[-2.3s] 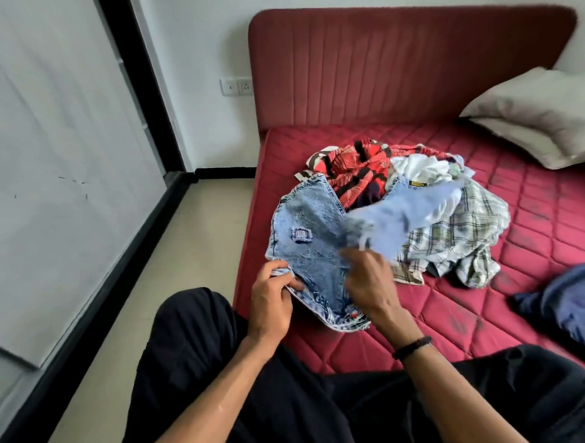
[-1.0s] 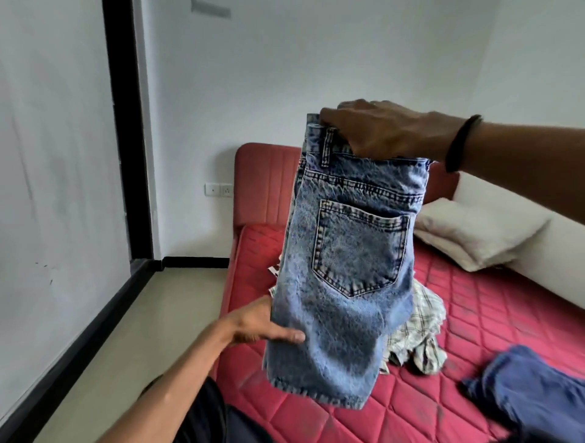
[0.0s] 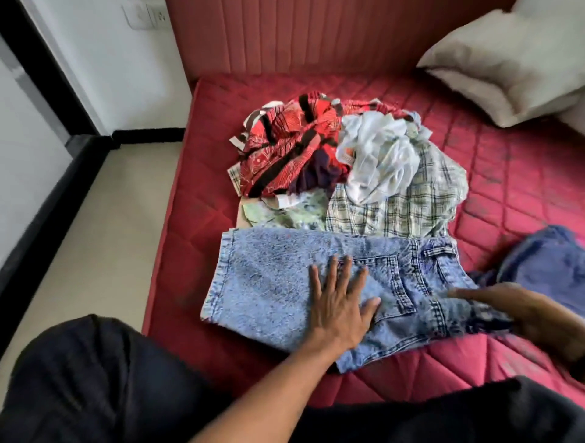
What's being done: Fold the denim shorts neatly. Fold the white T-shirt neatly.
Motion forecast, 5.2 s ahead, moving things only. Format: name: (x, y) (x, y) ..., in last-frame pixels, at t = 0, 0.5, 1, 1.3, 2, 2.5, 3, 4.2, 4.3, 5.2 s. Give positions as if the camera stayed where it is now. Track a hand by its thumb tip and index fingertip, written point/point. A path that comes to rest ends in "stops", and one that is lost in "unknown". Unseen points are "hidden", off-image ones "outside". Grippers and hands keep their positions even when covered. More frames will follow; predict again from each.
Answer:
blue denim shorts: (346, 290) (300, 284) (293, 290) (291, 295) (469, 235) (517, 299) (573, 303) (574, 296) stops
white T-shirt with R print: (377, 157) (377, 157) (377, 157) (377, 157) (377, 157) (377, 157) (377, 157) (372, 147) (373, 139) (501, 173)
red and black patterned garment: (288, 144) (288, 144) (288, 144) (288, 144) (288, 144) (288, 144) (288, 144) (288, 144) (281, 136) (247, 267)
left hand: (376, 295)/(362, 264) (325, 327)/(324, 297) (301, 339)/(276, 337) (270, 310)/(231, 332) (501, 220)/(467, 219) (544, 260)/(518, 263) (485, 279)/(469, 271) (280, 201)/(269, 169) (302, 185)/(293, 154) outside
right hand: (448, 302)/(464, 314) (240, 252)/(255, 245) (247, 245)/(278, 230) (265, 264)/(295, 237) outside outside (552, 306)/(567, 276) (392, 179)/(401, 185) (410, 146)/(420, 157) unknown

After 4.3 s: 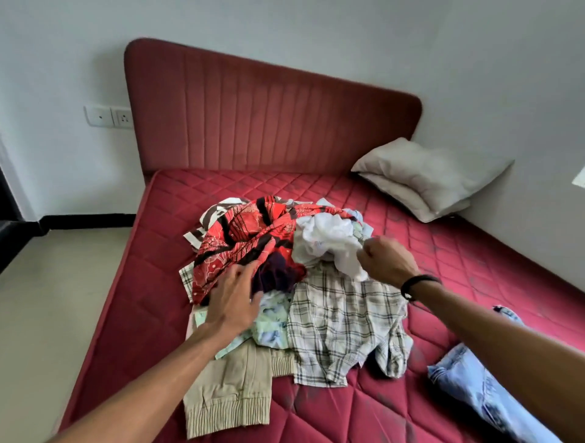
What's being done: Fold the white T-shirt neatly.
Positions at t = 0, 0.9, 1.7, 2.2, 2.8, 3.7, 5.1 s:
white T-shirt with R print: (329, 241) (446, 292) (359, 401) (365, 254) (206, 298) (232, 314) (200, 349)
red and black patterned garment: (242, 239) outside stops
left hand: (264, 291)/(254, 258) (217, 97)/(222, 94) (246, 166)/(272, 138) unknown
right hand: (364, 253)/(374, 264) outside (281, 268)/(307, 261) outside unknown

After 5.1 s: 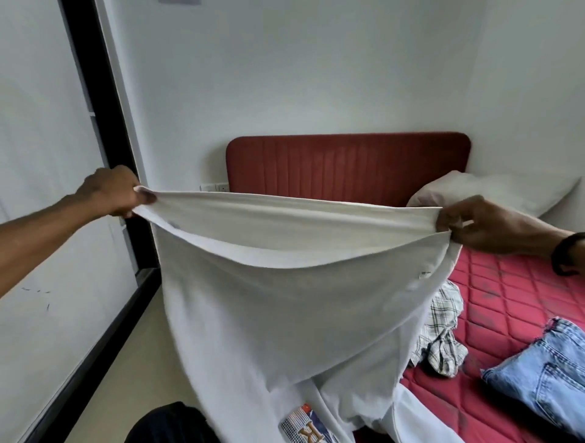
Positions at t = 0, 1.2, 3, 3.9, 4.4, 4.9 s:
white T-shirt with R print: (292, 320) (322, 205) hidden (329, 343) (361, 338) (354, 332)
left hand: (155, 199)/(140, 208) (153, 34)/(154, 22) unknown
right hand: (455, 234)/(438, 233) (560, 35)/(563, 40) unknown

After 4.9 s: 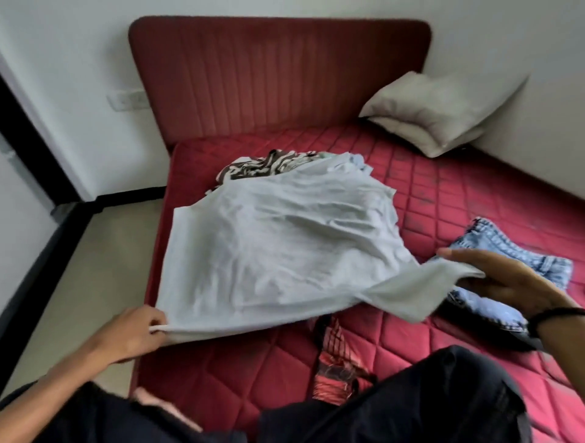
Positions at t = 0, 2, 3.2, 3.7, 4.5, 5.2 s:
white T-shirt with R print: (288, 251) (287, 283) (286, 276) (275, 278) (280, 281) (274, 277)
left hand: (162, 336)/(159, 340) (224, 326)/(220, 321) (334, 306)/(329, 290) (343, 299)/(335, 274) (211, 241)/(208, 228) (192, 229)/(185, 224)
right hand: (451, 262)/(438, 260) (410, 283)/(430, 282) (391, 295)/(378, 278) (365, 279)/(364, 256) (341, 228)/(349, 213) (350, 180)/(353, 184)

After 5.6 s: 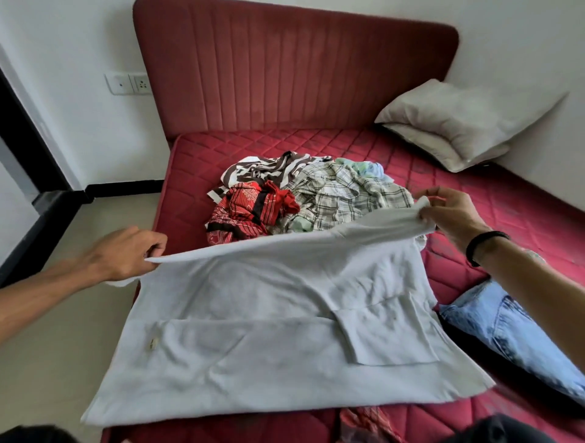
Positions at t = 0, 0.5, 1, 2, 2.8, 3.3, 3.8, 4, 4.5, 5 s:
white T-shirt with R print: (283, 315) (302, 351) (297, 356) (293, 353) (303, 354) (297, 358) (293, 353) (289, 359) (288, 360) (323, 355)
left hand: (146, 264)/(145, 261) (100, 373)/(123, 372) (136, 397)/(142, 398) (361, 325)/(350, 332) (269, 401)/(268, 388) (263, 422)/(257, 406) (138, 362)/(101, 385) (131, 356)/(102, 381) (111, 356)/(85, 377) (225, 337)/(225, 363)
right hand: (423, 220)/(413, 201) (433, 333)/(440, 320) (448, 347)/(446, 334) (436, 317)/(440, 325) (342, 401)/(344, 376) (335, 413)/(336, 407) (218, 416)/(207, 417) (218, 429)/(211, 428) (153, 355)/(164, 340) (291, 319)/(289, 330)

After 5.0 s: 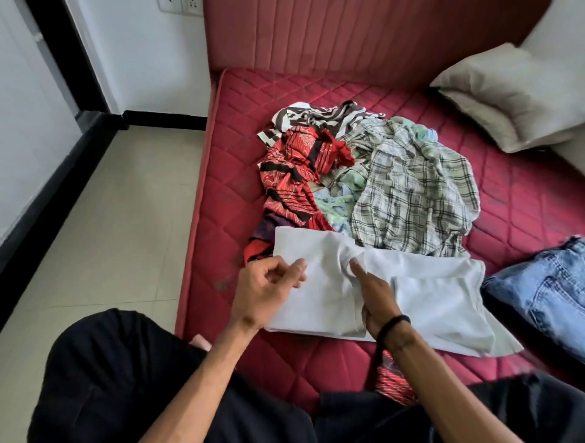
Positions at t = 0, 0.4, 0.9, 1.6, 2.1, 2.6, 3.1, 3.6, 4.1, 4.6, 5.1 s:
white T-shirt with R print: (384, 292) (387, 294) (379, 295) (341, 274) (324, 284) (330, 286) (338, 300) (336, 300) (417, 292) outside outside
left hand: (304, 260)/(298, 283) (326, 284)/(323, 260) (371, 287)/(354, 253) (269, 264)/(314, 271) (301, 270)/(310, 273) (294, 309)/(261, 317) (294, 247)/(272, 243) (300, 274)/(288, 268) (368, 241)/(361, 233) (584, 234)/(574, 236) (539, 262)/(530, 265)
right hand: (349, 260)/(341, 270) (355, 273)/(357, 281) (455, 306)/(492, 326) (326, 273)/(336, 238) (318, 284)/(322, 247) (323, 255)/(344, 241) (376, 302)/(390, 316) (371, 296)/(369, 306) (464, 292)/(456, 286) outside outside

